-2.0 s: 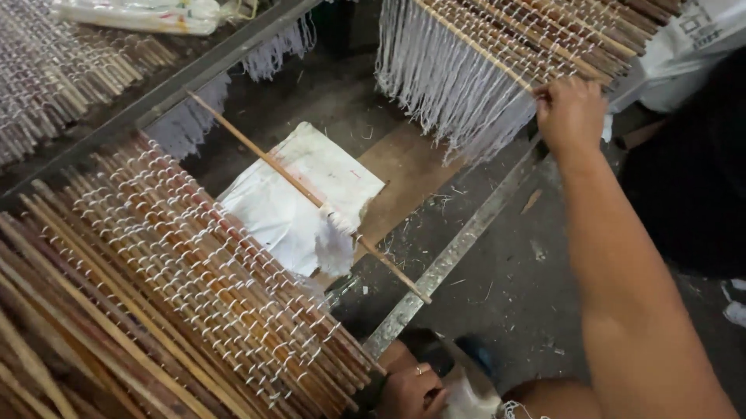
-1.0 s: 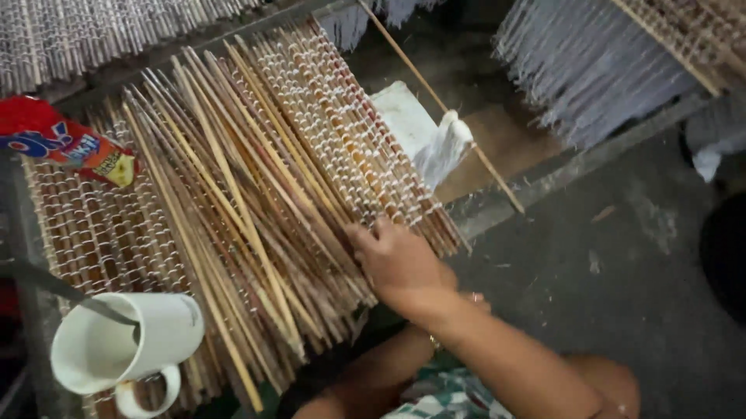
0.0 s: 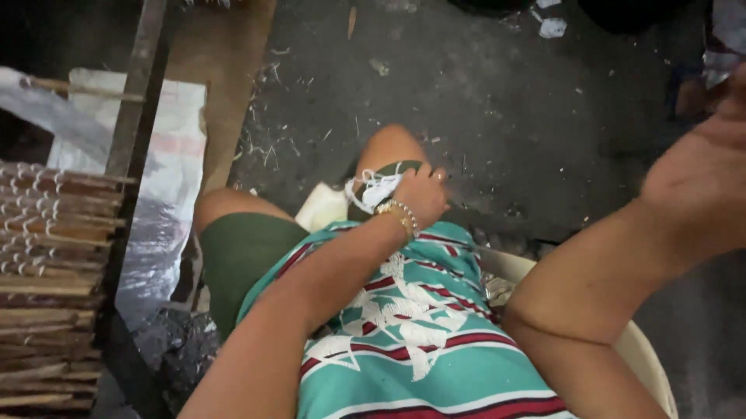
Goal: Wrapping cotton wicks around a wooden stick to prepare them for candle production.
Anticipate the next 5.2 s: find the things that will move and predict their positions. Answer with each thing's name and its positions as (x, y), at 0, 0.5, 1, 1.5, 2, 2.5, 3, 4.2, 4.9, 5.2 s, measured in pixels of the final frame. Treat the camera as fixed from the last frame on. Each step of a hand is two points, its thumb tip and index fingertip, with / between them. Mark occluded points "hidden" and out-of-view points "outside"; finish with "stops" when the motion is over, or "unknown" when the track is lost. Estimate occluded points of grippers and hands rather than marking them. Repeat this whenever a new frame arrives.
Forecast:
brown wooden stick: hidden (641, 158) (578, 188) (568, 220) (564, 161) (536, 124) (247, 106) (288, 109) (299, 100) (324, 109)
bundle of white cotton wicks: (379, 189) (381, 188) (380, 158) (370, 146) (366, 129) (340, 152) (322, 149) (372, 148) (373, 159) (354, 165)
left hand: (447, 207)/(445, 190) (431, 210)/(440, 201) (374, 126)/(379, 99) (365, 127)/(367, 90) (361, 131)/(367, 100) (268, 110)/(288, 95) (106, 82)/(112, 40) (348, 143)/(347, 135) (350, 146)/(356, 138) (288, 135)/(307, 125)

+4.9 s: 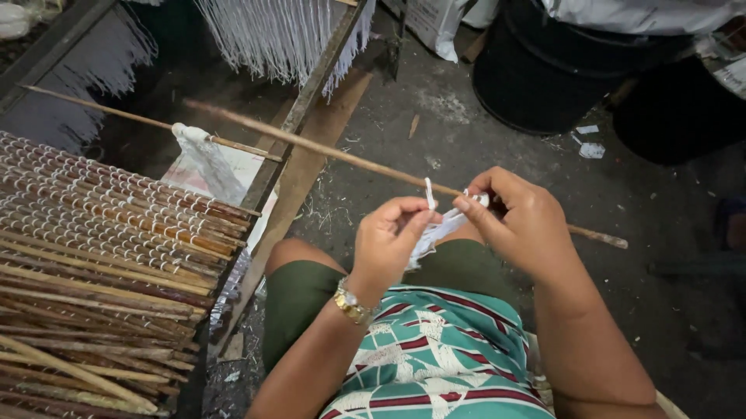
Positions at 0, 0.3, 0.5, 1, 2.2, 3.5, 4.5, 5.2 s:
brown wooden stick: (396, 175) (414, 183) (398, 191) (387, 176) (400, 175) (487, 42) (428, 181) (414, 167)
bundle of white cotton wicks: (441, 227) (425, 229) (437, 233) (441, 219) (441, 228) (555, 181) (464, 245) (458, 230)
left hand: (430, 212)/(434, 207) (387, 197)/(399, 192) (431, 209)/(434, 201) (425, 210)/(420, 196) (376, 174)/(387, 195) (315, 218)/(331, 221) (437, 198)/(451, 197) (446, 201)/(439, 192)
right hand: (460, 202)/(472, 201) (456, 202)/(474, 203) (460, 192)/(460, 203) (471, 200)/(467, 185) (457, 198)/(453, 190) (616, 85)/(613, 86) (496, 201)/(487, 192) (506, 190)/(490, 188)

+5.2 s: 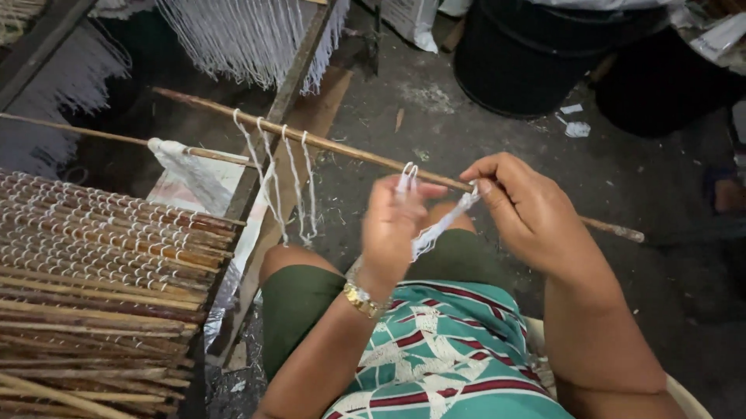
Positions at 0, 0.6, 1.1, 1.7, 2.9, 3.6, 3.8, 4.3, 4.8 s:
brown wooden stick: (390, 164) (413, 169) (392, 173) (395, 178) (393, 173) (423, 176) (426, 173) (411, 174) (461, 102)
bundle of white cotton wicks: (441, 223) (432, 228) (444, 214) (443, 213) (435, 202) (437, 233) (429, 237) (396, 232) (391, 151)
left hand: (427, 195)/(420, 186) (413, 188)/(428, 193) (435, 196)/(439, 194) (433, 205)/(445, 211) (449, 211)/(445, 214) (411, 191)/(408, 179) (393, 183)/(390, 179) (323, 169)/(336, 177) (343, 205)/(358, 230)
right hand: (483, 180)/(468, 179) (470, 194)/(471, 178) (473, 186)/(468, 178) (455, 204)/(462, 177) (455, 195)/(462, 186) (482, 190)/(473, 184) (479, 188)/(474, 183) (460, 189)/(455, 184) (513, 115)/(515, 110)

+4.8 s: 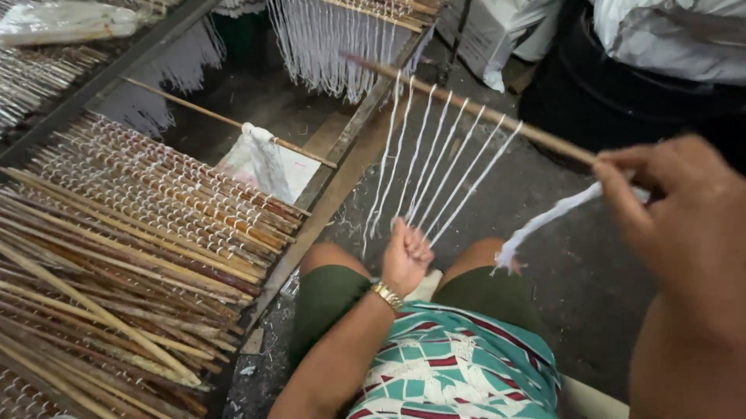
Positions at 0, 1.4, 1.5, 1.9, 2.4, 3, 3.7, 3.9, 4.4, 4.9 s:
brown wooden stick: (548, 141) (442, 183) (448, 175) (440, 179) (447, 181) (444, 179) (457, 176) (518, 137) (566, 115) (561, 154)
bundle of white cotton wicks: (460, 175) (403, 207) (497, 250) (505, 238) (487, 249) (484, 250) (399, 201) (436, 173) (497, 148) (484, 178)
left hand: (397, 216)/(406, 243) (529, 246)/(529, 247) (492, 223)/(501, 230) (528, 247)/(539, 251) (455, 201)/(460, 219) (463, 209)/(482, 229) (428, 180)/(432, 193) (411, 206)/(420, 235) (399, 127)/(398, 95) (401, 113)/(409, 75)
right hand: (600, 163)/(603, 158) (560, 248)/(559, 234) (561, 246)/(560, 231) (550, 246)/(549, 232) (564, 243)/(558, 234) (561, 242)/(554, 232) (561, 228)/(562, 219) (630, 190)/(632, 177) (705, 179)/(702, 173) (679, 207)/(681, 194)

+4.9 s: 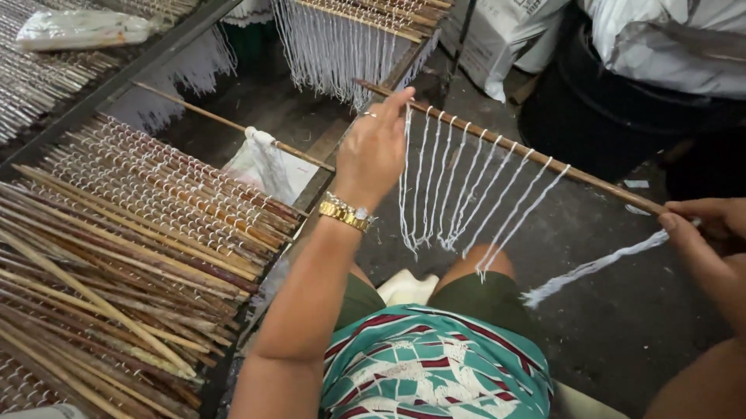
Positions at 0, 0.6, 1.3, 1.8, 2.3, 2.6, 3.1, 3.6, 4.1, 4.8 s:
brown wooden stick: (554, 164) (549, 162) (545, 156) (554, 129) (521, 155) (490, 180) (450, 153) (442, 167) (414, 155) (411, 151)
bundle of white cotton wicks: (478, 186) (478, 186) (478, 180) (476, 169) (458, 178) (417, 203) (409, 170) (393, 194) stops
left hand: (398, 123)/(406, 87) (405, 121)/(410, 119) (382, 103)/(399, 102) (368, 151)/(377, 184) (523, 224)/(537, 221) (544, 207)/(561, 208) (556, 245)/(564, 268) (500, 223)/(511, 225) (547, 258)/(535, 254) (545, 264)/(546, 257)
right hand: (668, 217)/(670, 204) (664, 214)/(669, 205) (663, 210)/(669, 200) (688, 189)/(688, 182) (643, 214)/(630, 189) (625, 247)/(614, 237) (579, 253)/(590, 242) (569, 244)/(591, 255) (569, 244)/(574, 249) (550, 251)/(567, 245)

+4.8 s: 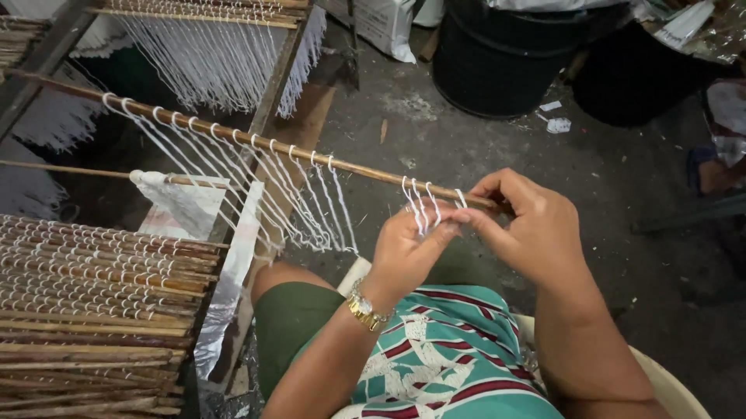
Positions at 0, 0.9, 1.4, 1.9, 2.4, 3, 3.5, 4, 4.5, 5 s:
brown wooden stick: (297, 152) (302, 157) (274, 161) (278, 163) (307, 152) outside (279, 25) (200, 67) (145, 96) (138, 104)
bundle of white cotton wicks: (291, 198) (290, 199) (270, 220) (265, 212) (245, 197) (347, 60) (256, 97) (194, 122) (149, 140) (128, 143)
left hand: (460, 225)/(461, 217) (402, 203)/(412, 204) (392, 194)/(387, 190) (364, 186)/(374, 210) (330, 172)/(347, 188) (352, 242)/(366, 249) (336, 263)/(344, 266) (353, 263)/(358, 267) stops
right hand: (462, 210)/(475, 199) (480, 193)/(474, 184) (475, 199)/(468, 192) (459, 194)/(452, 188) (462, 177)/(463, 168) outside unknown

